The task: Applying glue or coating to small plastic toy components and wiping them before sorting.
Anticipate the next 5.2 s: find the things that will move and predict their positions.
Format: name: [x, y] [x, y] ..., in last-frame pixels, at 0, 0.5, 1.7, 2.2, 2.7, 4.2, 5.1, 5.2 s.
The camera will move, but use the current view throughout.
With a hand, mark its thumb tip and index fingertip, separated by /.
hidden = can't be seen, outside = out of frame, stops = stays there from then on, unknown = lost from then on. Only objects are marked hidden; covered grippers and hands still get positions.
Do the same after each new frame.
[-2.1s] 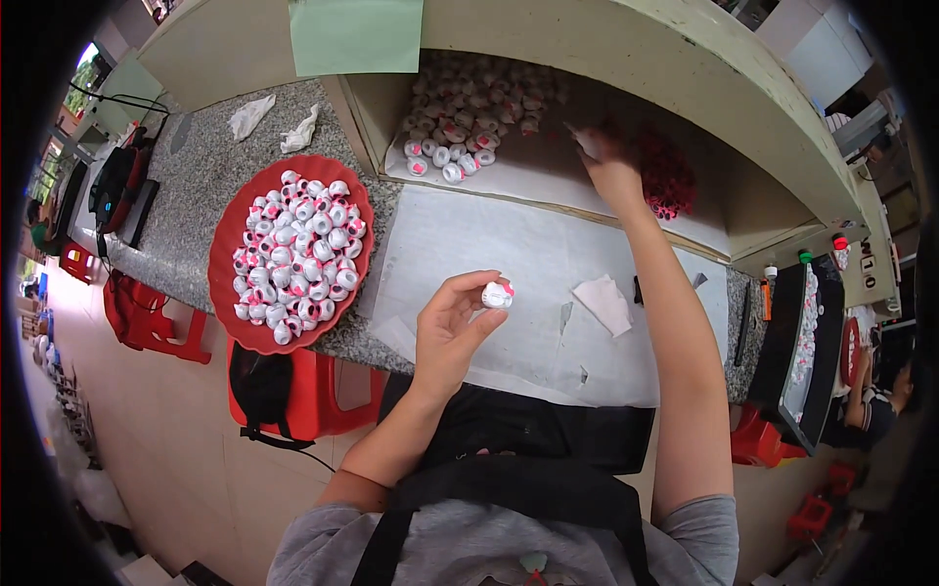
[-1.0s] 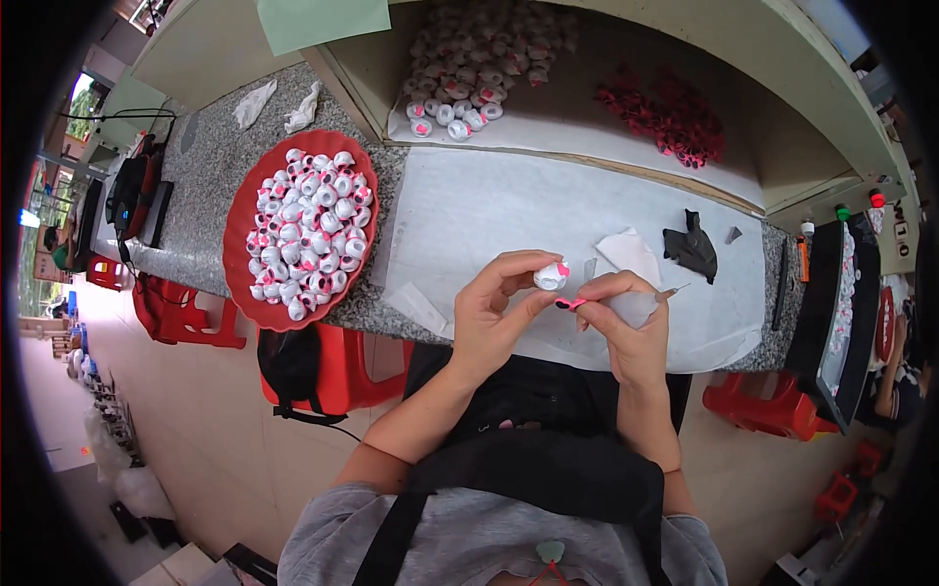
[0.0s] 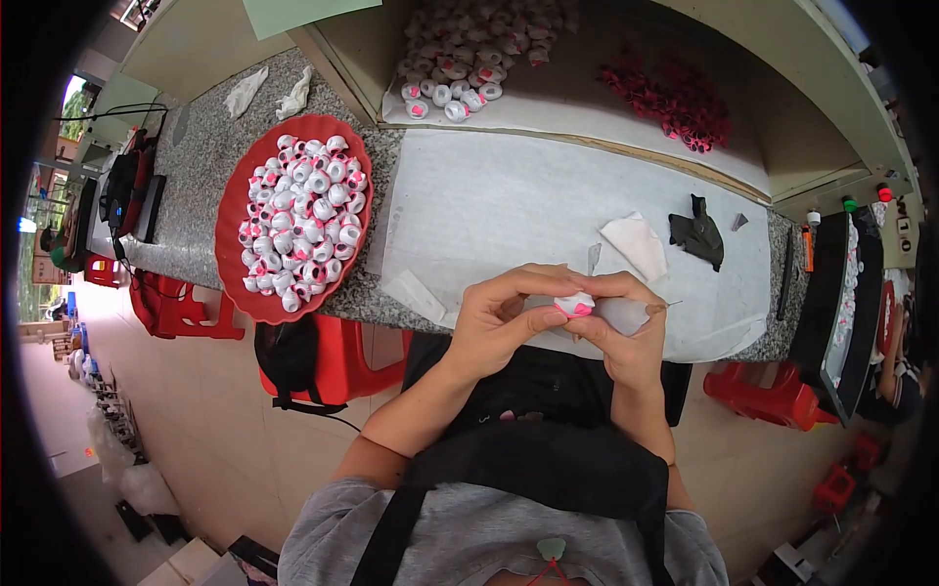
translucent glue bottle: [624, 314] [626, 312] [626, 292] [640, 301] [698, 295] [642, 355] stops
white toy head with pink bow: [574, 303] [578, 298] [369, 216] hidden hidden hidden hidden hidden
white toy head with pink bow: hidden hidden hidden hidden [563, 239] [558, 272] [568, 281] [569, 284]
left hand: [559, 319]/[572, 285] [564, 318]/[574, 282] [391, 226]/[354, 185] [487, 75]/[480, 58] [558, 254]/[568, 226] [558, 295]/[554, 248] [564, 306]/[563, 257] [564, 307]/[566, 260]
right hand: [570, 322]/[577, 289] [575, 314]/[579, 275] [588, 295]/[596, 234] [644, 315]/[646, 278] [697, 315]/[709, 286] [601, 381]/[662, 344] [606, 379]/[667, 353] unknown

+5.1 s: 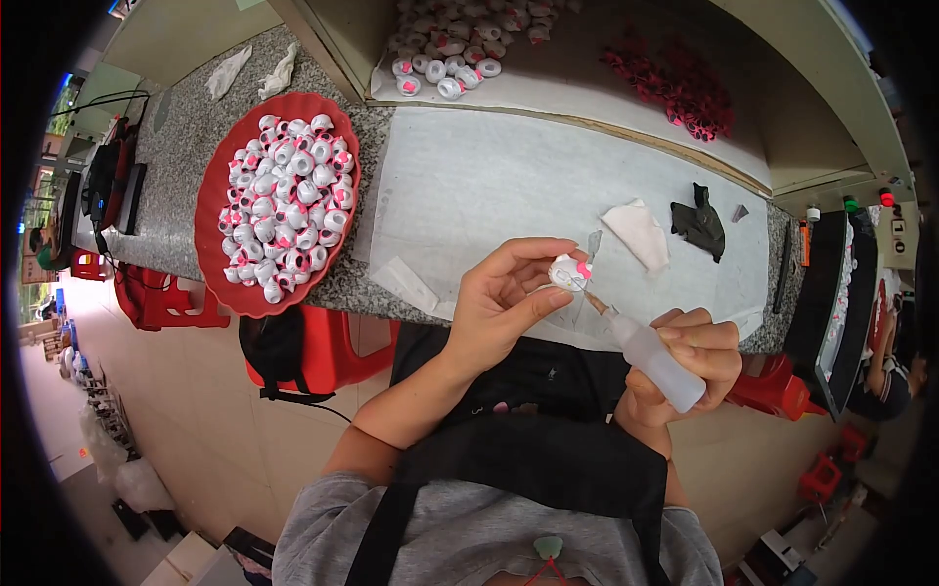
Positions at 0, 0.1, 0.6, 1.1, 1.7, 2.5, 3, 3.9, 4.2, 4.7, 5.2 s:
translucent glue bottle: [654, 360] [653, 360] [647, 359] [690, 187] [590, 69] [678, 263] [640, 284] [622, 297] [621, 305] stops
white toy head with pink bow: [571, 272] [572, 275] [570, 272] [475, 213] [458, 218] [535, 236] [569, 266] [570, 288] [575, 302] [576, 301] [581, 294]
tiny pink toy sunglasses: hidden hidden hidden hidden hidden [618, 253] [571, 282] [573, 299] [580, 313] [580, 312] [586, 306]
left hand: [566, 298]/[566, 246] [566, 299]/[569, 249] [563, 297]/[570, 253] [487, 240]/[470, 191] [460, 241]/[445, 193] [535, 257]/[522, 209] [558, 287]/[566, 255] [558, 309]/[568, 273] [559, 318]/[571, 290] [558, 319]/[571, 288] [564, 312]/[578, 277]

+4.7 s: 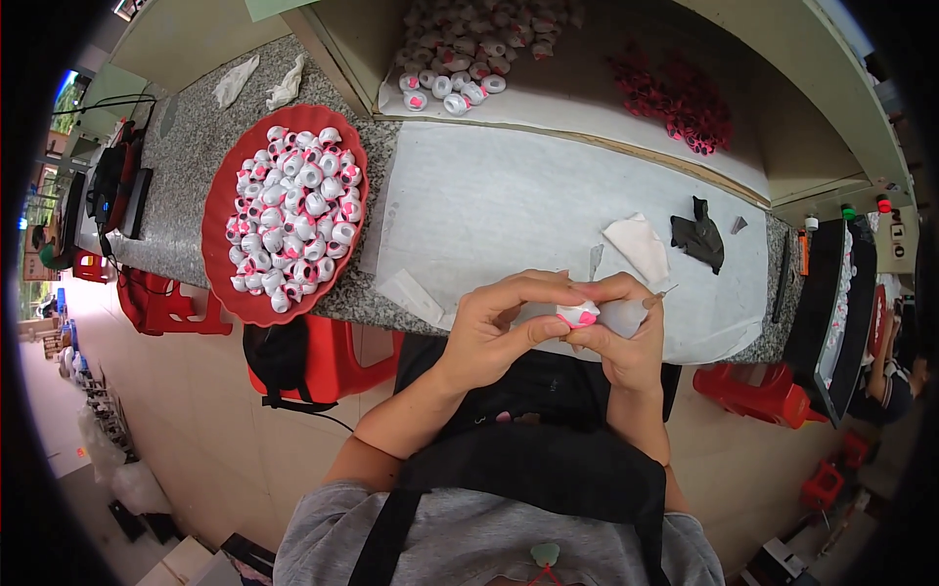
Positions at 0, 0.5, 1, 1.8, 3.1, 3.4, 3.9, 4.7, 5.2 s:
translucent glue bottle: [622, 315] [628, 318] [651, 309] [649, 269] [625, 311] [640, 288] [663, 297] [684, 370] [663, 381]
white toy head with pink bow: [578, 312] [583, 305] [602, 303] [553, 256] [570, 291] hidden hidden hidden hidden
white toy head with pink bow: [493, 84] [493, 84] [493, 84] [493, 84] [493, 84] [493, 84] [519, 81] [571, 282] [572, 289]
tiny pink toy sunglasses: [582, 322] [588, 317] [577, 295] [562, 266] [575, 302] hidden hidden hidden hidden
left hand: [561, 330]/[574, 300] [566, 323]/[581, 289] [593, 317]/[606, 286] [548, 275]/[546, 245] [551, 305]/[556, 275] [357, 154]/[341, 121] [515, 99]/[516, 75] [567, 306]/[564, 254] [570, 313]/[567, 264]
right hand: [570, 339]/[582, 296] [581, 322]/[580, 280] [611, 306]/[614, 268] [652, 265]/[655, 244] [580, 314]/[586, 262] [609, 294]/[629, 234] [658, 312]/[660, 274] [650, 402]/[705, 353] [626, 416]/[685, 369]

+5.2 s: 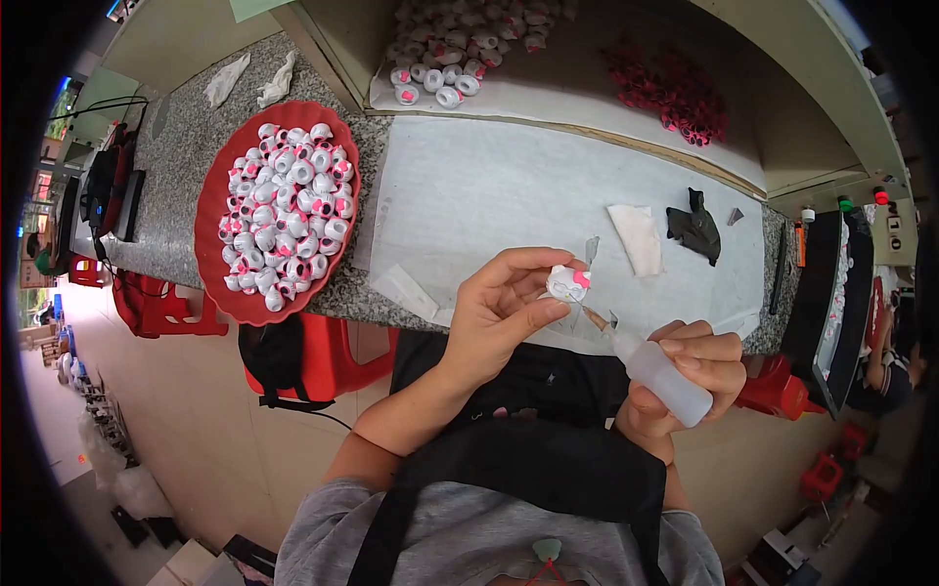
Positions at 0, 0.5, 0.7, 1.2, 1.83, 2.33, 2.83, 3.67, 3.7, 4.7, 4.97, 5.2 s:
translucent glue bottle: [662, 377] [670, 382] [669, 385] [663, 382] [663, 376] [669, 153] [631, 122] [672, 186] [676, 202] [633, 299] [616, 313] [618, 315]
white toy head with pink bow: [568, 283] [571, 287] [574, 286] [576, 291] [574, 287] [500, 242] [502, 241] [521, 244] [527, 245] [567, 283] [564, 292] [572, 302]
tiny pink toy sunglasses: hidden hidden hidden hidden hidden hidden hidden [619, 183] [622, 199] [567, 297] [566, 305] [572, 314]
left hand: [565, 307]/[562, 258] [566, 310]/[563, 258] [569, 311]/[566, 259] [571, 316]/[571, 265] [569, 312]/[575, 270] [505, 269]/[491, 218] [506, 264]/[490, 214] [523, 268]/[510, 219] [528, 268]/[517, 220] [560, 308]/[560, 274] [555, 309]/[559, 273] [561, 323]/[569, 286]
right hand: [624, 412]/[684, 363] [631, 404]/[690, 369] [627, 405]/[688, 373] [626, 404]/[687, 373] [616, 390]/[683, 363] [656, 162]/[667, 141] [633, 132]/[634, 113] [632, 176]/[630, 172] [633, 199]/[630, 197] [586, 298]/[594, 288] [574, 314]/[589, 272] [566, 327]/[573, 275]

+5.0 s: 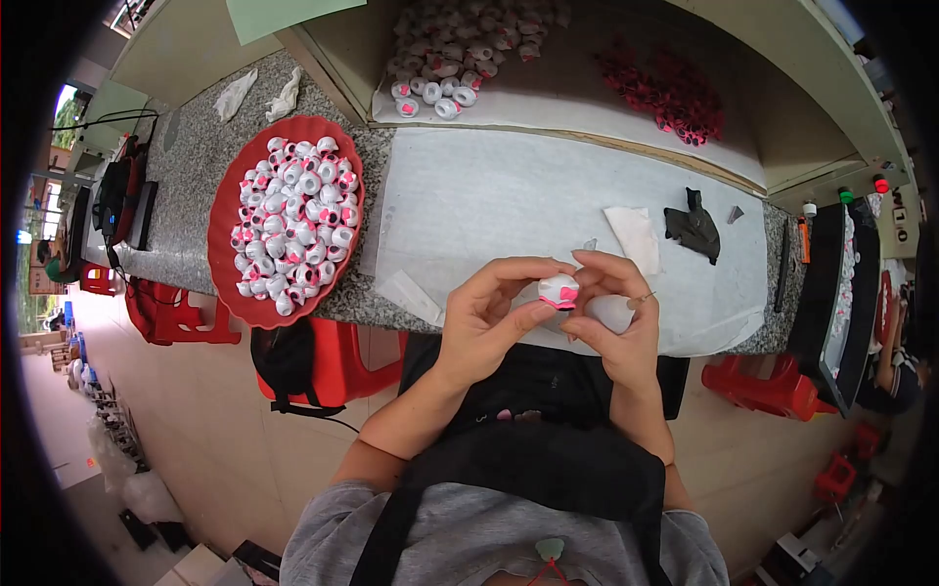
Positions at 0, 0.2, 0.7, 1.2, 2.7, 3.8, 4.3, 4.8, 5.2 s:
translucent glue bottle: [610, 312] [614, 313] [622, 320] [618, 313] [607, 304] [716, 297] [666, 363] [659, 367] [666, 371]
white toy head with pink bow: [558, 292] [567, 302] [571, 315] [571, 309] [478, 264] hidden hidden hidden hidden
white toy head with pink bow: hidden hidden hidden hidden hidden [553, 238] [558, 283] stops
tiny pink toy sunglasses: [560, 305] [567, 313] [576, 326] [574, 319] hidden hidden hidden hidden hidden
left hand: [549, 308]/[552, 273] [556, 322]/[562, 286] [561, 331]/[562, 304] [554, 325]/[566, 290] [491, 289]/[471, 258] [550, 255]/[540, 221] [552, 305]/[545, 256] [558, 309]/[550, 259] [556, 310]/[552, 260]
right hand: [569, 313]/[583, 272] [562, 326]/[568, 276] [568, 334]/[571, 297] [569, 325]/[571, 288] [566, 311]/[565, 255] [707, 312]/[723, 281] [632, 397]/[690, 346] [619, 395]/[680, 353] [628, 396]/[687, 358]

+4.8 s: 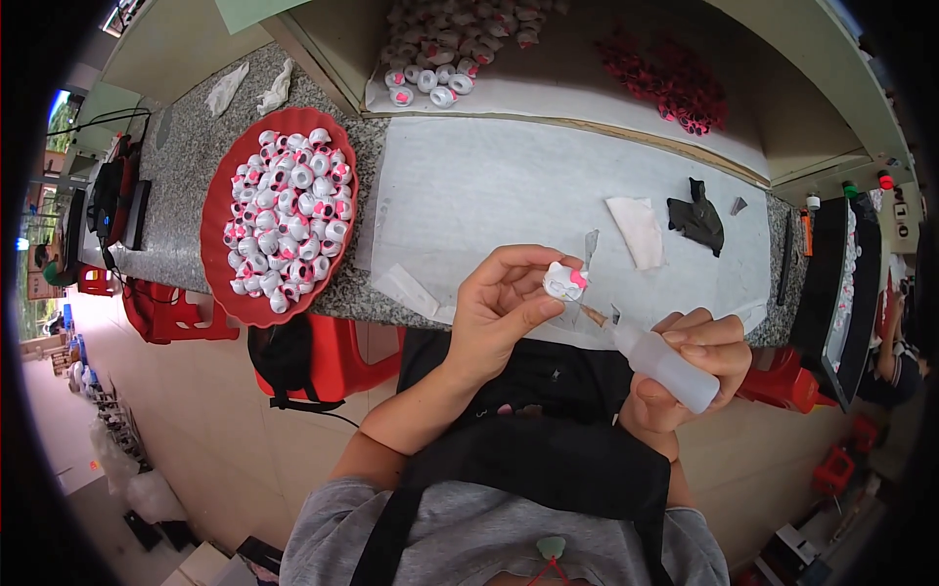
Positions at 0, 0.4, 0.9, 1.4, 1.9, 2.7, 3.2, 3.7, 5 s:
translucent glue bottle: [666, 366] [673, 370] [669, 373] [664, 372] [691, 323] [656, 83] [630, 111] [645, 297] [630, 314]
white toy head with pink bow: [565, 281] [565, 282] [571, 284] [573, 291] [533, 263] [500, 242] [496, 252] [560, 269] [583, 310]
tiny pink toy sunglasses: hidden hidden hidden hidden hidden hidden [608, 109] [580, 296] [587, 321]
left hand: [561, 304]/[552, 252] [559, 306]/[554, 253] [563, 307]/[561, 257] [571, 318]/[569, 272] [540, 292]/[525, 242] [506, 265]/[488, 221] [503, 272]/[488, 229] [556, 292]/[554, 252] [570, 320]/[570, 300]
right hand: [625, 395]/[687, 351] [634, 396]/[695, 357] [626, 403]/[692, 362] [621, 397]/[688, 363] [674, 322]/[713, 311] [643, 94]/[647, 75] [626, 116]/[633, 110] [598, 300]/[603, 288] [579, 332]/[584, 295]

